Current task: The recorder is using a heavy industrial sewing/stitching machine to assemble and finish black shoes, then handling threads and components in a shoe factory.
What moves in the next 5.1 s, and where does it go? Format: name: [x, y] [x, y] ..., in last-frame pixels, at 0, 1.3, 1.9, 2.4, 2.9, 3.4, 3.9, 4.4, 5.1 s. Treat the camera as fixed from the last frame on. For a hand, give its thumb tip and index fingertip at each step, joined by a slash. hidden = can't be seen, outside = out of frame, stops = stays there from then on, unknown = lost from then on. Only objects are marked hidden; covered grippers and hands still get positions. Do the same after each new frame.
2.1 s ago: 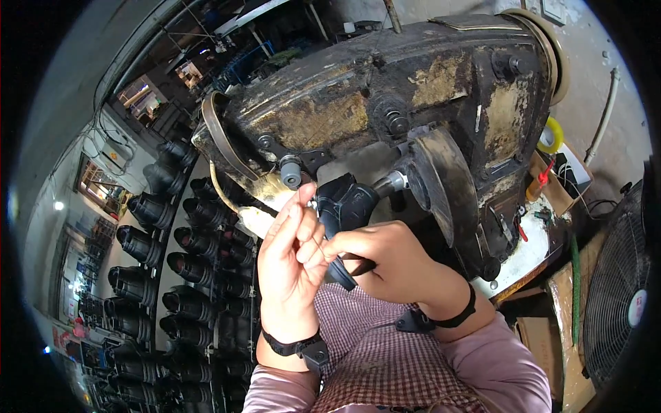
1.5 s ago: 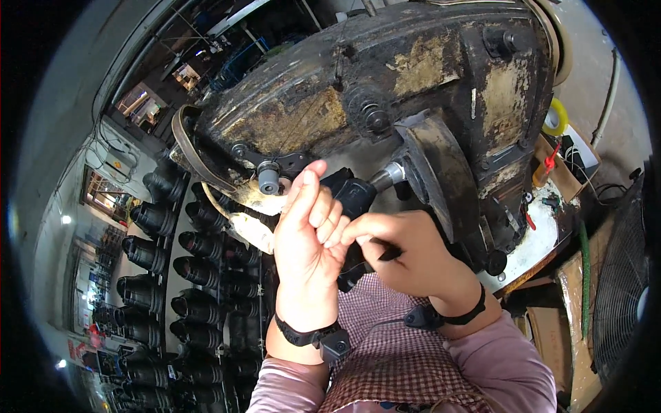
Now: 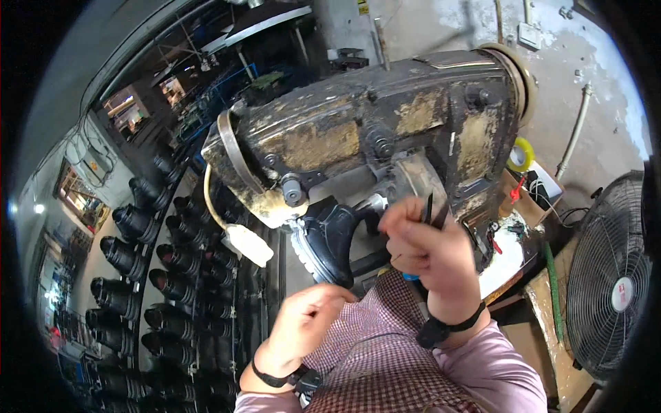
black and blue thread snips: [426, 232] hidden [402, 296] [356, 342] [328, 256] [335, 173] [333, 189] [339, 193] [341, 188]
thin black thread: hidden hidden hidden [298, 334] [249, 267] [244, 222] [289, 223] [323, 245] [311, 221]
left hand: [341, 300]/[351, 296] [231, 314]/[252, 336] [313, 363]/[311, 363] [281, 298]/[307, 294] [213, 304]/[230, 314] [264, 200]/[260, 230] [294, 219]/[292, 238] [345, 234]/[341, 235] [341, 233]/[342, 239]
right hand: [401, 225]/[382, 224] [365, 325]/[368, 330] [391, 280]/[375, 290] [362, 345]/[344, 342] [312, 251]/[287, 235] [306, 162]/[332, 172] [310, 179]/[330, 188] [310, 201]/[322, 176] [307, 186]/[327, 168]

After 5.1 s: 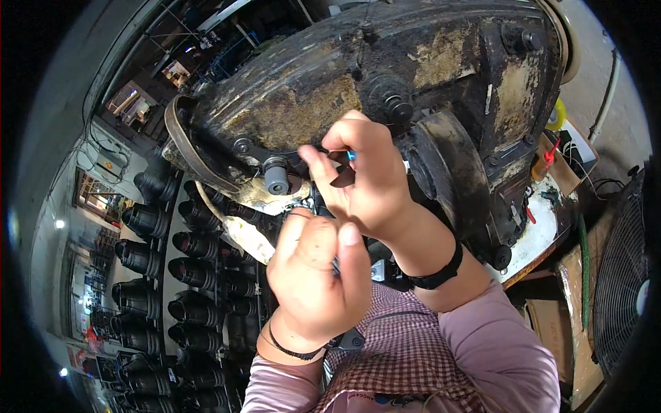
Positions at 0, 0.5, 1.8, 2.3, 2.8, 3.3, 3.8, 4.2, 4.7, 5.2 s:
black and blue thread snips: [344, 167] [343, 227] [334, 290] [383, 301] [394, 318] [380, 317] [368, 275] [355, 273] [343, 225] [322, 251]
thin black thread: [308, 217] [321, 256] [307, 293] [315, 293] [322, 292] [329, 292] [285, 280] [291, 257] [250, 232] [242, 243]
left hand: [348, 228]/[349, 236] [342, 247]/[340, 252] [323, 318]/[322, 315] [271, 300]/[262, 303] [334, 313]/[334, 305] [314, 303]/[307, 294] [302, 284]/[301, 265] [296, 262]/[279, 252] [253, 252]/[225, 234] [235, 239]/[222, 243]
right hand: [300, 169]/[321, 145] [326, 196]/[321, 186] [291, 285]/[265, 281] [341, 300]/[348, 298] [373, 332]/[378, 304] [354, 326]/[365, 304] [305, 293]/[301, 287] [301, 260]/[297, 251] [272, 234]/[263, 221] [267, 249]/[263, 227]

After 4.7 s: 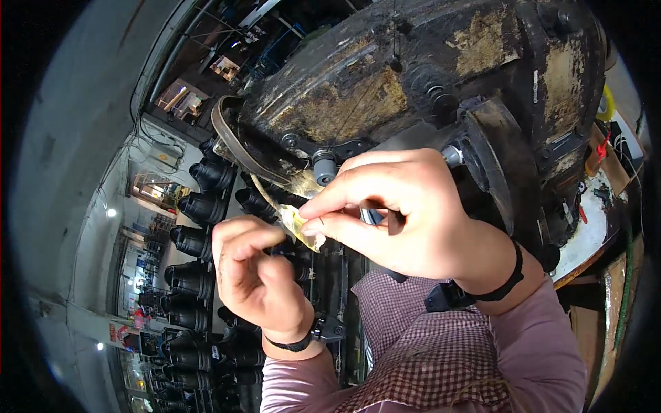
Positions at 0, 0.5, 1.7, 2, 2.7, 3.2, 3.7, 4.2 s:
black and blue thread snips: [386, 217] [365, 242] [276, 138] [275, 138] [314, 129] [399, 220] [411, 274] [419, 318]
thin black thread: [296, 221] [289, 231] [245, 178] [245, 177] [247, 151] hidden hidden hidden
left hand: [299, 240]/[273, 223] [283, 228]/[271, 231] [242, 207]/[251, 212] [241, 205]/[251, 212] [224, 173]/[227, 166] [385, 298]/[383, 292] [368, 308]/[372, 308] [372, 321]/[377, 307]
right hand: [318, 224]/[309, 212] [312, 237]/[308, 218] [278, 146]/[280, 131] [275, 144]/[279, 129] [278, 138]/[279, 126] [355, 239]/[370, 224] [354, 199]/[380, 176] [400, 326]/[395, 330]

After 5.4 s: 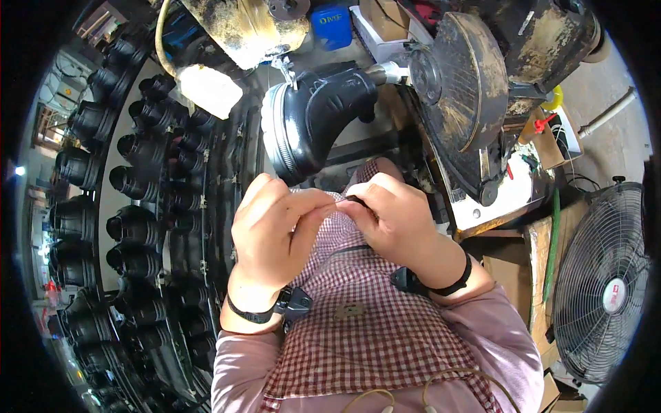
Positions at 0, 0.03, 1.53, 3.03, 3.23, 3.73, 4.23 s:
black and blue thread snips: [358, 203] [361, 204] [330, 75] [351, 84] [343, 92] [333, 91] [330, 90]
thin black thread: [335, 205] [337, 206] [263, 71] [268, 79] [271, 84] [318, 75] [315, 74]
left hand: [321, 206]/[321, 197] [319, 205]/[320, 195] [238, 78]/[238, 66] [273, 94]/[275, 92] stops
right hand: [336, 213]/[352, 191] [338, 212]/[355, 192] [289, 83]/[307, 64] [330, 89]/[328, 76] [333, 93]/[324, 72] [314, 91]/[320, 85] [312, 91]/[318, 85]

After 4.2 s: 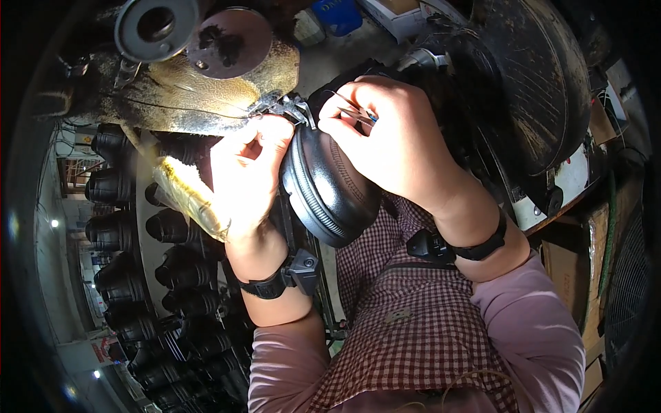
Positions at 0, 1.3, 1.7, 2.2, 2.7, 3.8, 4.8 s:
black leather shoe: [329, 178] [329, 178] [329, 178] [329, 178] [329, 178] [346, 148] [342, 143]
black and blue thread snips: [357, 116] [346, 113] [389, 101] [421, 146] hidden hidden hidden
thin black thread: [333, 95] [318, 98] [323, 101] hidden hidden hidden hidden
left hand: [290, 129]/[288, 125] [294, 128]/[293, 125] [283, 137]/[268, 113] [317, 261]/[318, 261] [351, 246]/[347, 237] [253, 156]/[288, 116] [369, 206]/[307, 153]
right hand: [334, 122]/[340, 111] [325, 115]/[327, 106] [350, 91]/[344, 96] [400, 140]/[394, 138] [459, 156]/[458, 150] [471, 172]/[468, 157] [384, 109]/[370, 75]

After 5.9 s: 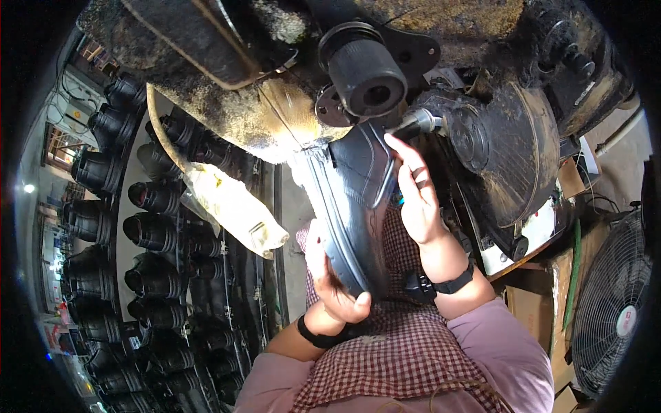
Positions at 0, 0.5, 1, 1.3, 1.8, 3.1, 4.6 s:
black leather shoe: [353, 201] [349, 204] [354, 217] [354, 220] [352, 216] [349, 176] [372, 224]
left hand: [365, 294]/[317, 240] [361, 284]/[297, 228] [312, 177]/[297, 152] [318, 191]/[294, 165] [378, 290]/[311, 217] [308, 181]/[304, 145] [351, 253]/[322, 195]
right hand: [401, 169]/[385, 142] [400, 181]/[385, 158] [390, 177]/[378, 149] [381, 181]/[379, 151] [379, 170]/[372, 148] [387, 142]/[373, 124] [427, 193]/[402, 177]

